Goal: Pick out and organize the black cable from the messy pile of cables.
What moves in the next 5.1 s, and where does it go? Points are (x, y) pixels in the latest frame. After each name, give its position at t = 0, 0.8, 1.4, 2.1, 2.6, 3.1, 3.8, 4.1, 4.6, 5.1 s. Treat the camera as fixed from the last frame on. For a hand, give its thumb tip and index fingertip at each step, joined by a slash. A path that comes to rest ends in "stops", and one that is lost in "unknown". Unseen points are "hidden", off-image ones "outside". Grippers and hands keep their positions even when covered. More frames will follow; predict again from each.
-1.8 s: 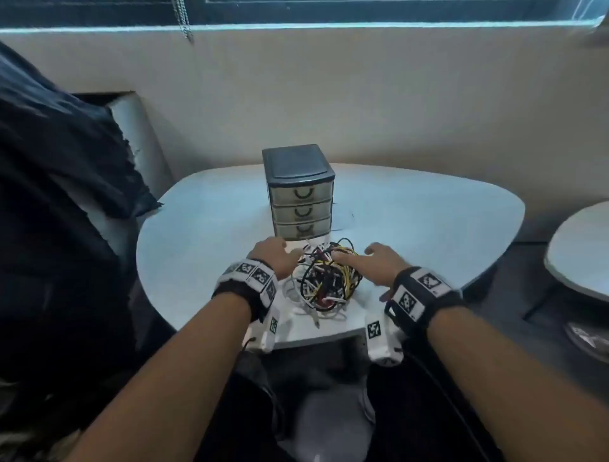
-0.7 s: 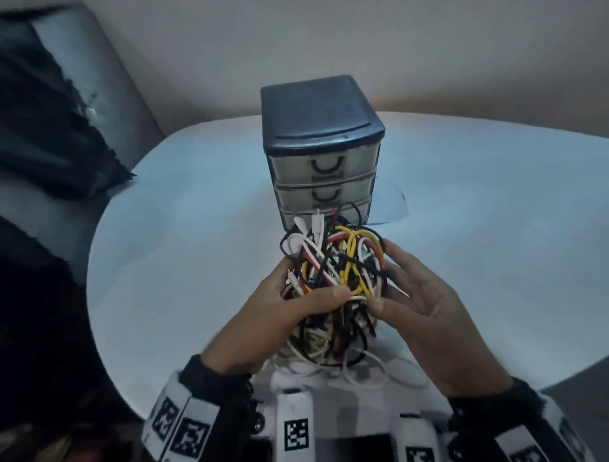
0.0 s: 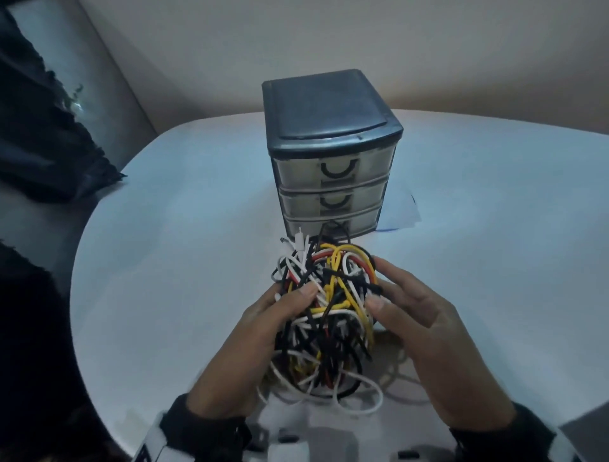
tangled bundle of multicolored cables: (327, 312) (327, 308) (320, 330) (319, 297) (314, 287) (333, 268) (246, 255) (263, 257) (296, 277) (319, 284)
left hand: (313, 298)/(327, 291) (319, 289)/(333, 270) (314, 323)/(322, 293) (306, 314)/(296, 276) (297, 286)/(301, 261) (301, 280)/(330, 248) (228, 267)/(241, 239) (269, 261)/(258, 239) (291, 272)/(305, 260) (319, 288)/(304, 270)
right hand: (374, 314)/(362, 266) (388, 292)/(364, 246) (373, 293)/(353, 287) (380, 287)/(372, 275) (353, 301)/(343, 287) (415, 334)/(416, 272) (333, 333)/(325, 333) (350, 329)/(347, 313) (302, 375)/(314, 388) (390, 278)/(392, 327)

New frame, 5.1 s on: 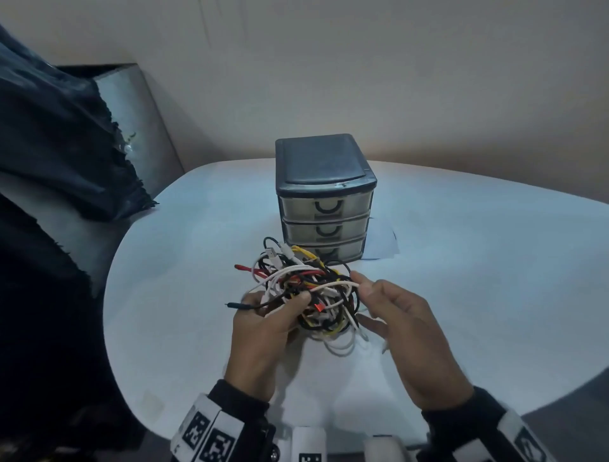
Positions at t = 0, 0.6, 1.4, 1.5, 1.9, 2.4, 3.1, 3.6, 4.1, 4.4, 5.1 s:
tangled bundle of multicolored cables: (306, 291) (296, 267) (293, 282) (288, 277) (292, 274) (327, 313) (318, 302) (305, 285) (272, 280) (271, 281) (263, 275)
left hand: (307, 296)/(297, 283) (309, 292)/(305, 266) (303, 286)/(289, 275) (299, 290)/(274, 265) (325, 308)/(271, 266) (328, 329)/(295, 279) (321, 324)/(322, 303) (292, 301)/(315, 288) (251, 281)/(305, 281) (262, 271)/(290, 277) (254, 274)/(288, 282)
right hand: (359, 287)/(354, 317) (384, 273)/(385, 300) (367, 291)/(361, 295) (360, 295)/(354, 298) (363, 300)/(361, 263) (354, 297)/(353, 311) (374, 280)/(361, 286) (370, 281)/(360, 285) (377, 288)/(373, 269) (373, 285)/(357, 291) (343, 313)/(343, 312)

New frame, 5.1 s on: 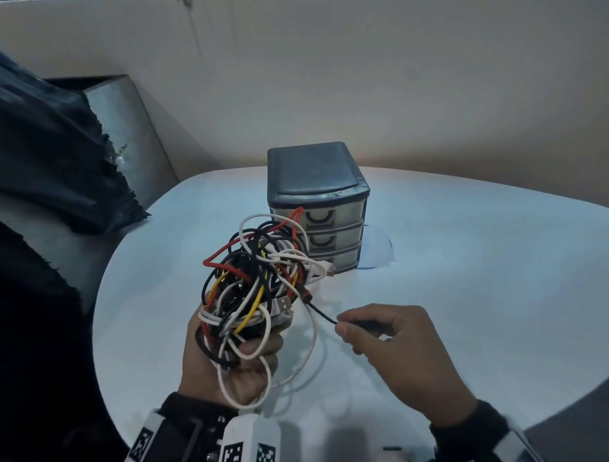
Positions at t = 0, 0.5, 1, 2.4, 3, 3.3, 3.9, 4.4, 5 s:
tangled bundle of multicolored cables: (255, 291) (288, 304) (321, 282) (310, 306) (314, 313) (293, 307) (280, 294) (321, 311) (327, 326)
left hand: (246, 289)/(281, 296) (261, 291)/(305, 300) (337, 326)/(301, 268) (331, 341)/(305, 296) (323, 337)/(302, 295) (291, 311)/(284, 290) (281, 314)/(270, 277) (314, 344)/(298, 292) (323, 358)/(315, 315)
right hand: (338, 328)/(337, 327) (341, 315)/(333, 323) (328, 310)/(349, 268) (337, 321)/(334, 308) (350, 311)/(345, 310) (365, 301)/(356, 299) (372, 293)/(361, 301) (358, 311)/(344, 309) (343, 313)/(333, 284)

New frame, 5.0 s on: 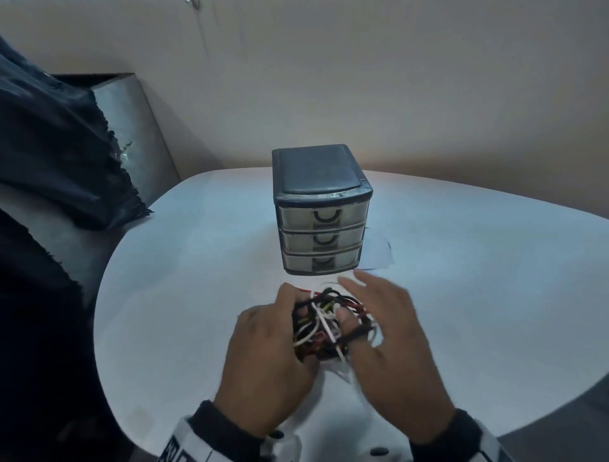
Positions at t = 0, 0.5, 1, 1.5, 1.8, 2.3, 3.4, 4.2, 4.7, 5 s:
tangled bundle of multicolored cables: (328, 324) (312, 349) (282, 299) (303, 310) (307, 314) (279, 292) (306, 298) (302, 295) (297, 317) (294, 318)
black cable: hidden hidden (329, 326) (337, 335) (341, 335) (326, 348) (351, 326) (362, 355) (387, 347) (350, 408)
left hand: (323, 355)/(317, 313) (311, 346)/(307, 317) (293, 349)/(270, 285) (311, 357)/(291, 292) (293, 342)/(280, 289) (293, 314)/(261, 275) (326, 333)/(298, 291) (302, 357)/(326, 303) (327, 360)/(325, 306) (318, 366)/(325, 308)
right hand: (344, 311)/(334, 283) (351, 314)/(336, 310) (350, 314)/(337, 312) (341, 327)/(330, 333) (340, 327)/(331, 327) (308, 348)/(307, 336) (333, 325)/(328, 319) (359, 319)/(351, 326) (404, 313)/(399, 254) (355, 321)/(347, 329)

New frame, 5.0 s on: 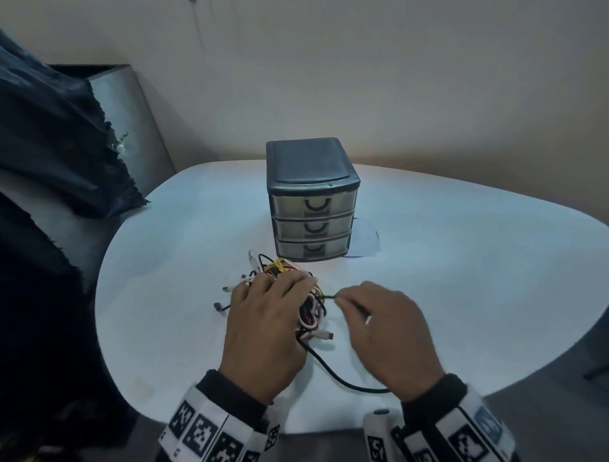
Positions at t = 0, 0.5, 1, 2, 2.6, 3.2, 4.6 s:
tangled bundle of multicolored cables: (285, 297) (283, 292) (304, 290) (318, 300) (308, 296) (299, 284) (305, 279)
black cable: (335, 373) (396, 290) (370, 293) (418, 280) (400, 271) (364, 309) (339, 307)
left hand: (307, 340)/(314, 288) (309, 324)/(305, 272) (296, 306)/(272, 244) (316, 310)/(282, 315) (305, 307)/(282, 279) (295, 293)/(273, 264) (311, 308)/(303, 258)
right hand: (341, 297)/(334, 305) (300, 317)/(321, 339) (378, 295)/(374, 304) (339, 291)/(331, 284) (343, 299)/(335, 299) (335, 315)/(342, 312) (316, 296)/(317, 309)

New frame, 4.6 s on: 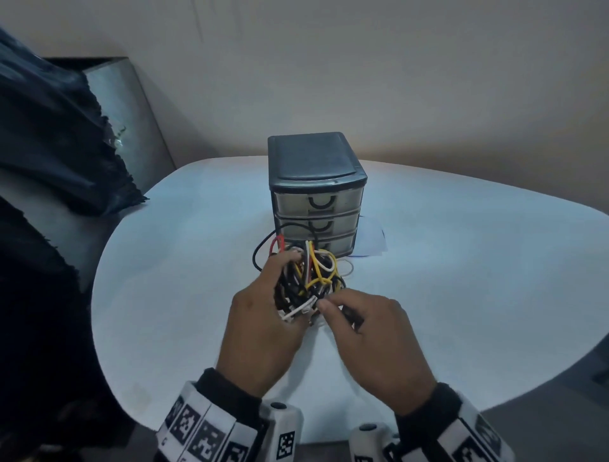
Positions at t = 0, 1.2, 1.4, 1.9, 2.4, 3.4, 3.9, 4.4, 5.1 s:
tangled bundle of multicolored cables: (308, 281) (261, 274) (256, 273) (264, 273) (308, 280) (320, 279) (329, 276) (368, 275) (368, 259)
black cable: (344, 311) (329, 313) (327, 308) (323, 292) (350, 299) (252, 263) (270, 265) (195, 275) (264, 329)
left hand: (314, 312)/(306, 259) (265, 294)/(241, 254) (258, 294)/(237, 254) (262, 291)/(251, 246) (309, 311)/(299, 248) (319, 318)/(300, 284) (262, 269)/(280, 261) (177, 289)/(153, 237) (274, 251)/(266, 238)
right hand: (320, 300)/(321, 313) (327, 325)/(352, 337) (335, 313)/(350, 335) (337, 298)/(334, 302) (337, 294)/(332, 300) (332, 316)/(319, 296) (329, 308)/(338, 284) (386, 281)/(406, 286) (388, 278)/(395, 268)

